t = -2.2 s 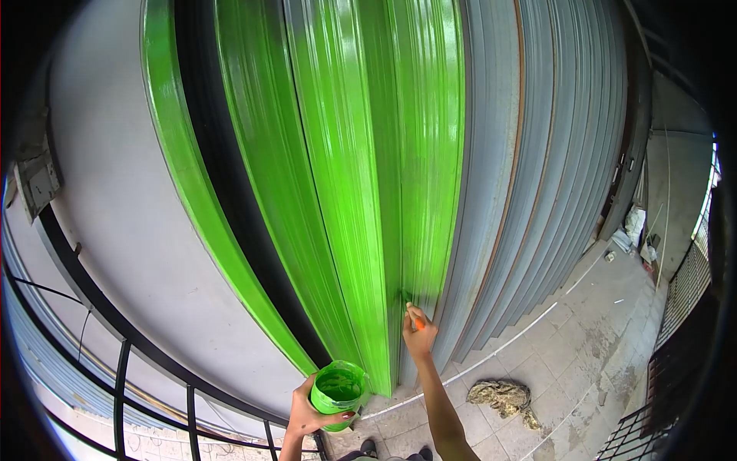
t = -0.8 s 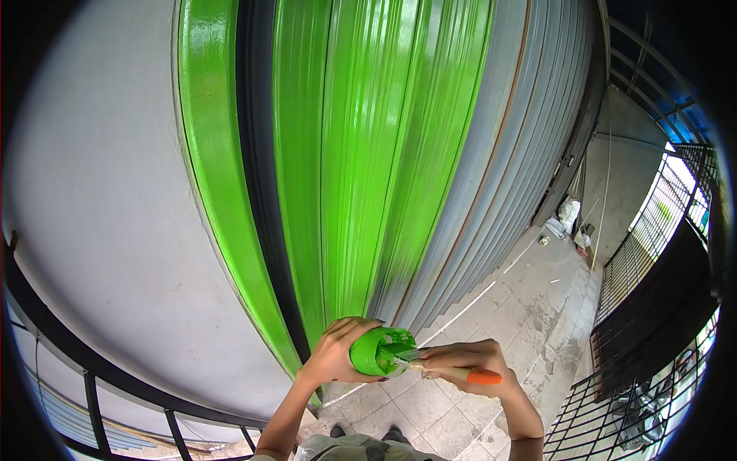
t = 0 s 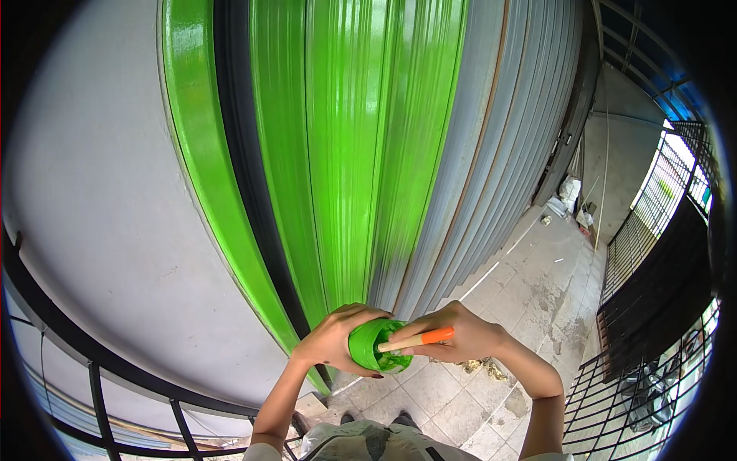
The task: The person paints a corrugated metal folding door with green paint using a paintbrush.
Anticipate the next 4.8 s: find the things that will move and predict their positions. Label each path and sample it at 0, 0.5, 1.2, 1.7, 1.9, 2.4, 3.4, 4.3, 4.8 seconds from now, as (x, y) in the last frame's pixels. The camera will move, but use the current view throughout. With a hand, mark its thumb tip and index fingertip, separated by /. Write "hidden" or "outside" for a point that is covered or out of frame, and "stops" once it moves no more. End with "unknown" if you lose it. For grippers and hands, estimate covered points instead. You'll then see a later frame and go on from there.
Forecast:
green paint container: (379, 346) (373, 347) (368, 333) (380, 326) (376, 319) (363, 338) (357, 346) stops
paintbrush with orange-tipped handle: (405, 342) (394, 352) (418, 313) (427, 322) (438, 304) (405, 277) (398, 302) (397, 300) (402, 294)
left hand: (378, 374)/(390, 318) (370, 376)/(387, 320) (372, 363)/(366, 307) (390, 350)/(374, 308) (386, 341)/(367, 305) (372, 357)/(355, 327) (366, 363)/(352, 333) stops
right hand: (414, 350)/(390, 345) (394, 365)/(379, 356) (423, 309)/(422, 298) (423, 330)/(434, 322) (427, 315)/(430, 308) (405, 284)/(402, 281) (395, 310)/(397, 310) (395, 308)/(396, 306) (401, 301)/(401, 301)

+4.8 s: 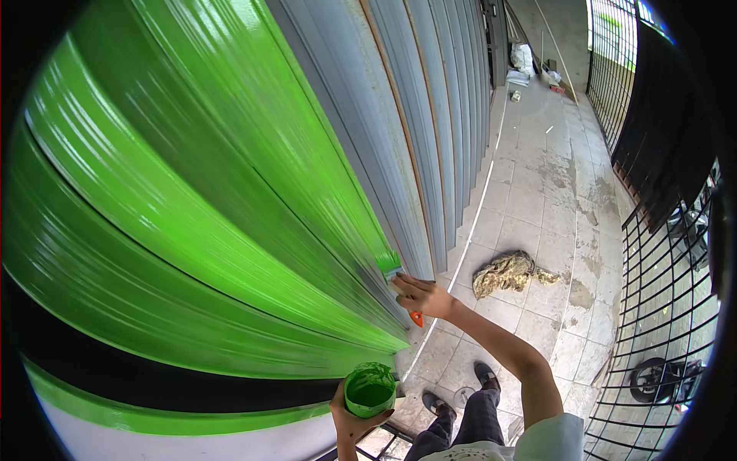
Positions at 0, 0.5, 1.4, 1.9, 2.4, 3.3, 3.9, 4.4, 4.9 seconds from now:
paintbrush with orange-tipped handle: (401, 288) (388, 230) (402, 271) (402, 249) (413, 293) (393, 248) (395, 246) (399, 261) (363, 259)
left hand: (392, 408)/(362, 376) (393, 410)/(364, 376) (393, 411)/(363, 377) (389, 413)/(361, 379) (389, 412)/(362, 377) (393, 417)/(364, 379) (388, 422)/(354, 385) stops
right hand: (404, 297)/(404, 297) (389, 240)/(397, 243) (404, 281)/(405, 281) (403, 259)/(407, 258) (416, 302)/(416, 300) (391, 257)/(397, 258) (404, 256)/(398, 257) (403, 266)/(401, 271) (363, 268)/(366, 272)

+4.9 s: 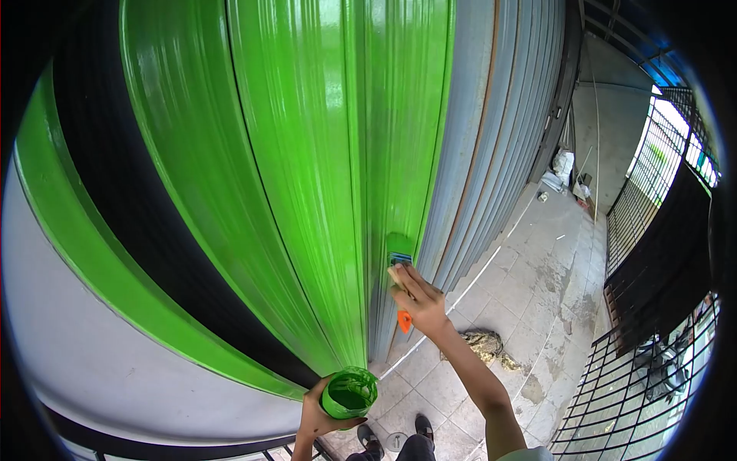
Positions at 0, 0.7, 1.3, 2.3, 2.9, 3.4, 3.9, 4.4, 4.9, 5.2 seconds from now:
paintbrush with orange-tipped handle: (401, 281) (399, 292) (386, 295) (389, 302) (388, 309) (391, 311) (387, 339) (403, 314) (389, 332) (390, 329)
right hand: (397, 288)/(400, 292) (395, 298)/(395, 299) (384, 303)/(385, 304) (386, 312)/(387, 312) (389, 315)/(387, 314) (388, 315)/(389, 318) (384, 346)/(384, 346) (400, 320)/(402, 323) (385, 339)/(386, 338) (387, 339)/(386, 336)

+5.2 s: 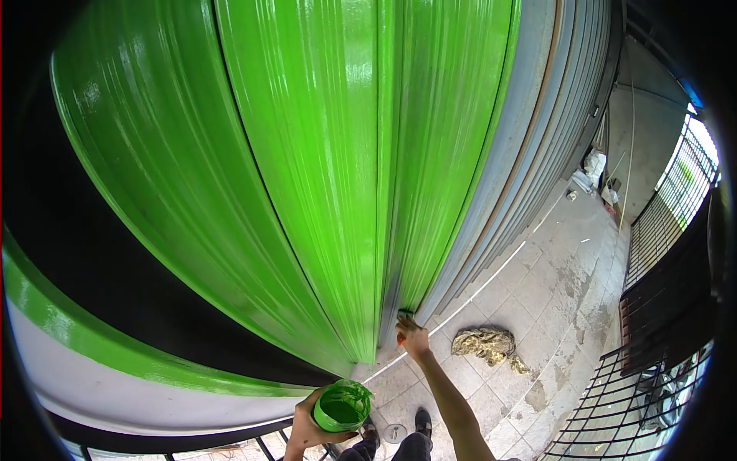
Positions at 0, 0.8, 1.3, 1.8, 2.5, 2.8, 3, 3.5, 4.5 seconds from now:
green paint container: (342, 407) (346, 403) (351, 406) (351, 405) (348, 410) (351, 411) (361, 411) (461, 438) outside
paintbrush with orange-tipped handle: (403, 326) (405, 333) (413, 316) (426, 308) (399, 337) (409, 346) (465, 330) (588, 443) outside
left hand: (357, 433)/(337, 388) (358, 429)/(340, 385) (363, 433)/(347, 386) (364, 433)/(347, 385) (358, 437)/(343, 392) (364, 439)/(349, 393) (375, 442)/(359, 390) (460, 460)/(466, 408) outside
right hand: (399, 337)/(399, 333) (400, 340)/(399, 340) (410, 323)/(411, 322) (422, 309)/(426, 317) (393, 341)/(392, 341) (407, 348)/(404, 348) (458, 333)/(465, 327) (577, 453)/(587, 449) outside

